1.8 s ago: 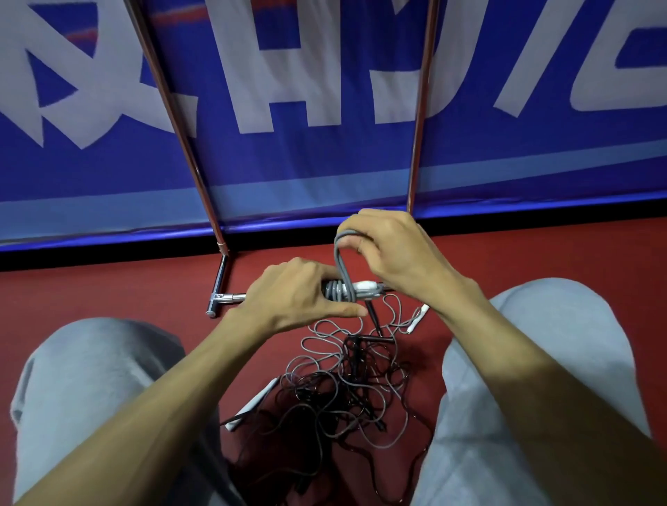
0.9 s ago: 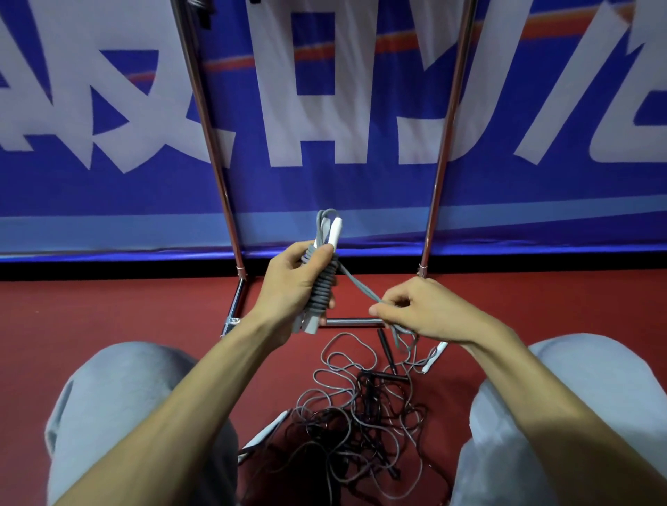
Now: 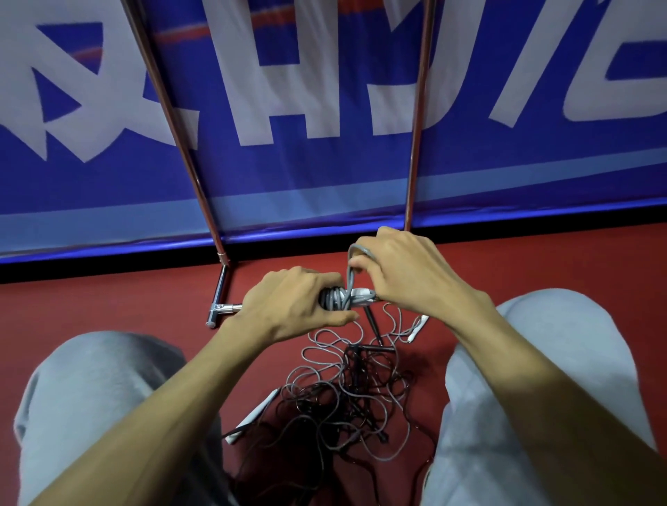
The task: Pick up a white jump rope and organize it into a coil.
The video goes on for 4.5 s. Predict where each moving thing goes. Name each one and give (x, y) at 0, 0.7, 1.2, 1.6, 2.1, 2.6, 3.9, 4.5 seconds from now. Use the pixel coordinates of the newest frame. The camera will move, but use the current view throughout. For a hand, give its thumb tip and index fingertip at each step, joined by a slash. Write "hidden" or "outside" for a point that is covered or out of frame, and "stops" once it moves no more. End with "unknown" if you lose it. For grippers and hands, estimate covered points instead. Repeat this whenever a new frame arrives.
white jump rope with gray cord: (339, 298) (335, 294) (294, 254) (297, 249) (312, 282) (316, 283) (328, 284) (331, 237)
left hand: (360, 316)/(331, 297) (354, 306)/(336, 303) (305, 218)/(316, 217) (318, 241)/(313, 245) (330, 246)/(334, 265) (333, 236)/(344, 262) (350, 295)/(342, 268) (334, 239)/(352, 214)
right hand: (348, 254)/(350, 254) (344, 249)/(347, 219) (332, 254)/(358, 280) (333, 263)/(337, 278) (355, 214)/(348, 218) (366, 194)/(345, 192) (345, 256)/(351, 262) (330, 138)/(335, 141)

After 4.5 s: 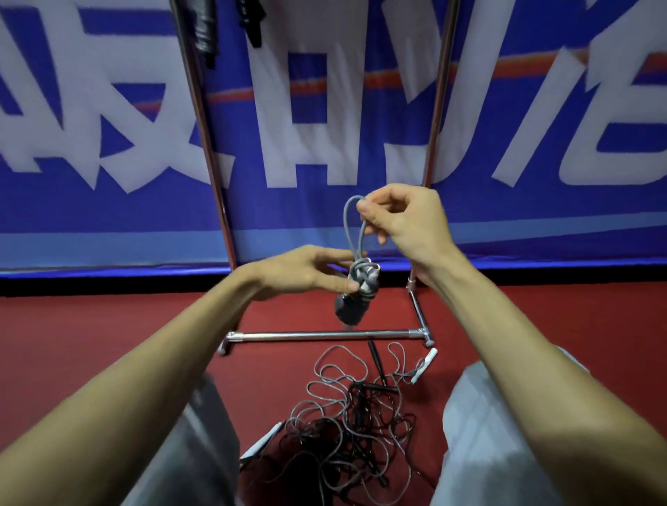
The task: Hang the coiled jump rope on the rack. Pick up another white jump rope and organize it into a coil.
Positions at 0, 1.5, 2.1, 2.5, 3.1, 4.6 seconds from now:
white jump rope with gray cord: (357, 287) outside outside (288, 3) hidden hidden
white jump rope with gray cord: (339, 402) (339, 402) (339, 402) (339, 402) (339, 402) (323, 326)
left hand: (356, 286)/(372, 266) outside outside (304, 201)/(306, 194) (298, 368)/(302, 376) (315, 285)/(304, 302)
right hand: (359, 206)/(364, 209) outside outside (353, 167)/(355, 153) (335, 346)/(333, 342) (330, 323)/(324, 314)

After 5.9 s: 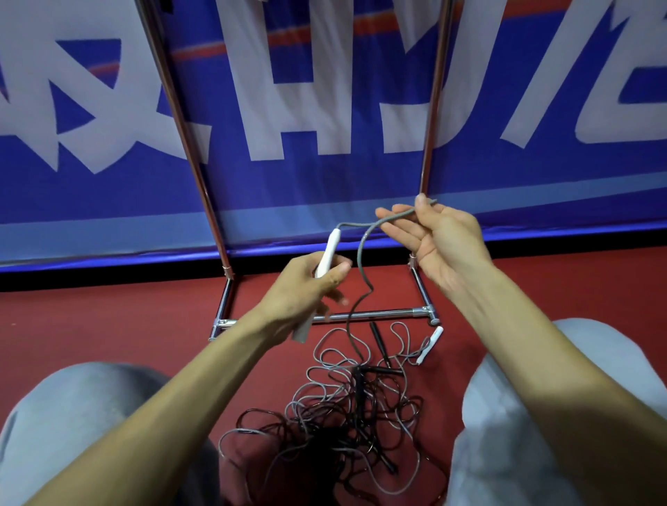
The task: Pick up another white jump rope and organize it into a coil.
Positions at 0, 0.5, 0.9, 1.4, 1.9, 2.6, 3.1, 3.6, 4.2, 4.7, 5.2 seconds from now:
white jump rope with gray cord: (349, 256) (329, 250) (282, 250) (299, 249) (342, 273) (315, 269) (290, 254) (347, 275) (339, 298) (296, 255) (290, 256)
left hand: (350, 265)/(351, 271) (338, 239)/(346, 237) (268, 204)/(279, 201) (283, 221)/(292, 220) (350, 269)/(360, 272) (310, 220)/(319, 222) (253, 205)/(273, 196) (349, 259)/(359, 268) (341, 312)/(341, 316) (300, 227)/(304, 241) (279, 211)/(278, 212)
right hand: (414, 197)/(409, 203) (398, 206)/(389, 217) (317, 314)/(306, 312) (375, 254)/(355, 253) (414, 207)/(406, 202) (387, 261)/(374, 272) (332, 290)/(331, 308) (392, 210)/(385, 230) (463, 220)/(440, 216) (415, 222)/(404, 233) (343, 291)/(323, 276)

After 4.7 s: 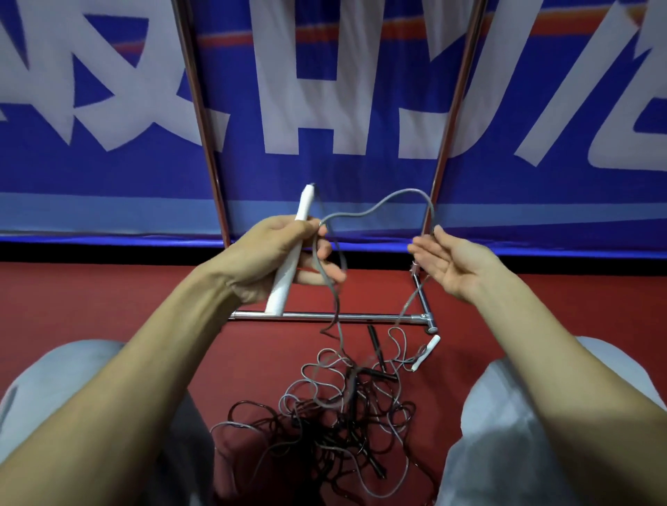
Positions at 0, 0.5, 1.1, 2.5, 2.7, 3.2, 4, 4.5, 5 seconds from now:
white jump rope with gray cord: (313, 250) (310, 250) (345, 271) (302, 252) (310, 254) (376, 297) (321, 261) (327, 269) (366, 292)
left hand: (320, 223)/(324, 237) (300, 205)/(300, 206) (349, 245)/(354, 247) (276, 198)/(293, 193) (298, 210)/(308, 206) (393, 296)/(401, 300) (313, 204)/(323, 204) (327, 247)/(338, 222) (388, 295)/(398, 293)
right hand: (430, 229)/(418, 238) (355, 290)/(337, 274) (399, 231)/(400, 224) (348, 298)/(341, 307) (372, 248)/(370, 248) (461, 191)/(464, 188) (354, 317)/(336, 322) (374, 239)/(373, 239) (464, 189)/(453, 196)

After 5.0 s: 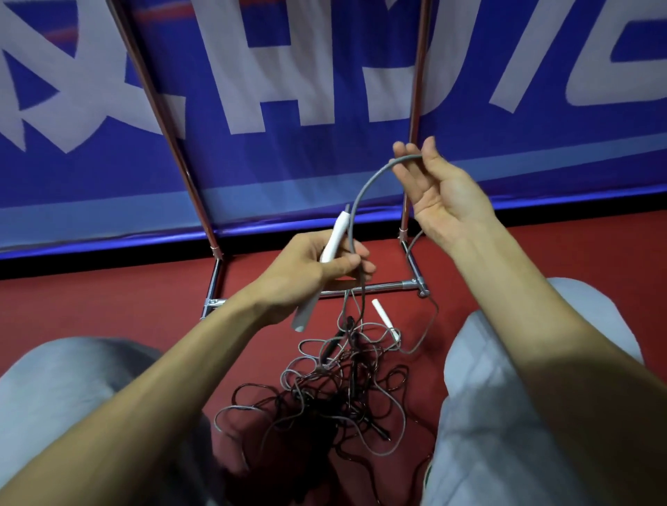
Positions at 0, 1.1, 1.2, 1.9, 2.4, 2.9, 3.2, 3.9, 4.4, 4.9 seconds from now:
white jump rope with gray cord: (333, 261) (262, 225) (277, 234) (325, 262) (278, 233) (259, 228) (296, 260) (309, 274) (322, 246) (326, 247)
left hand: (356, 261)/(365, 258) (256, 170)/(260, 159) (287, 197)/(291, 184) (352, 255)/(357, 252) (268, 176)/(269, 174) (234, 175)/(236, 170) (309, 231)/(315, 220) (330, 246)/(325, 264) (324, 242)/(301, 247) (333, 269)/(306, 254)
right hand: (421, 141)/(410, 149) (313, 251)/(305, 253) (319, 223)/(313, 225) (388, 178)/(388, 175) (327, 271)/(301, 262) (335, 250)/(323, 259) (362, 192)/(352, 194) (410, 176)/(392, 181) (346, 191)/(345, 221) (322, 217)/(355, 247)

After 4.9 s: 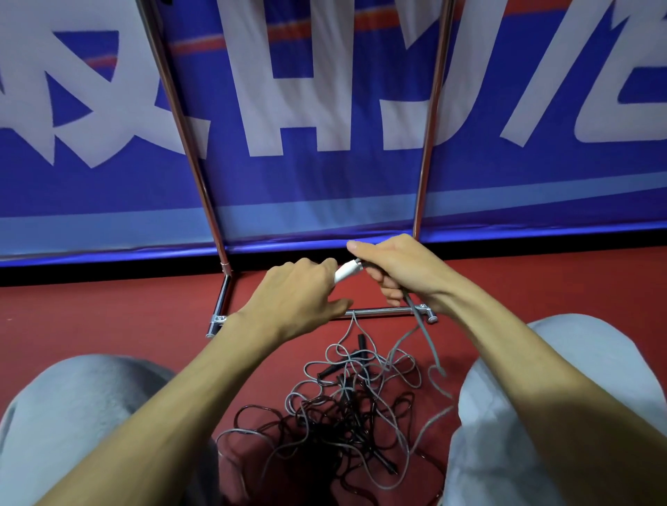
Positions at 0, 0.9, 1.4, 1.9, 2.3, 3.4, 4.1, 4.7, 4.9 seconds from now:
white jump rope with gray cord: (346, 273) (364, 243) (277, 196) (259, 201) (366, 276) (337, 260) (368, 276) (373, 220) (346, 197)
left hand: (351, 294)/(325, 278) (353, 257)/(327, 276) (292, 198)/(297, 226) (269, 199)/(267, 218) (356, 251)/(332, 293) (296, 246)/(288, 270) (362, 256)/(347, 237) (337, 248)/(336, 220) (328, 215)/(342, 191)
right hand: (344, 244)/(376, 275) (400, 193)/(414, 230) (333, 245)/(350, 274) (328, 308)/(353, 325) (366, 247)/(394, 254) (353, 267)/(356, 271) (360, 242)/(372, 259) (412, 191)/(401, 215) (380, 224)/(362, 239)

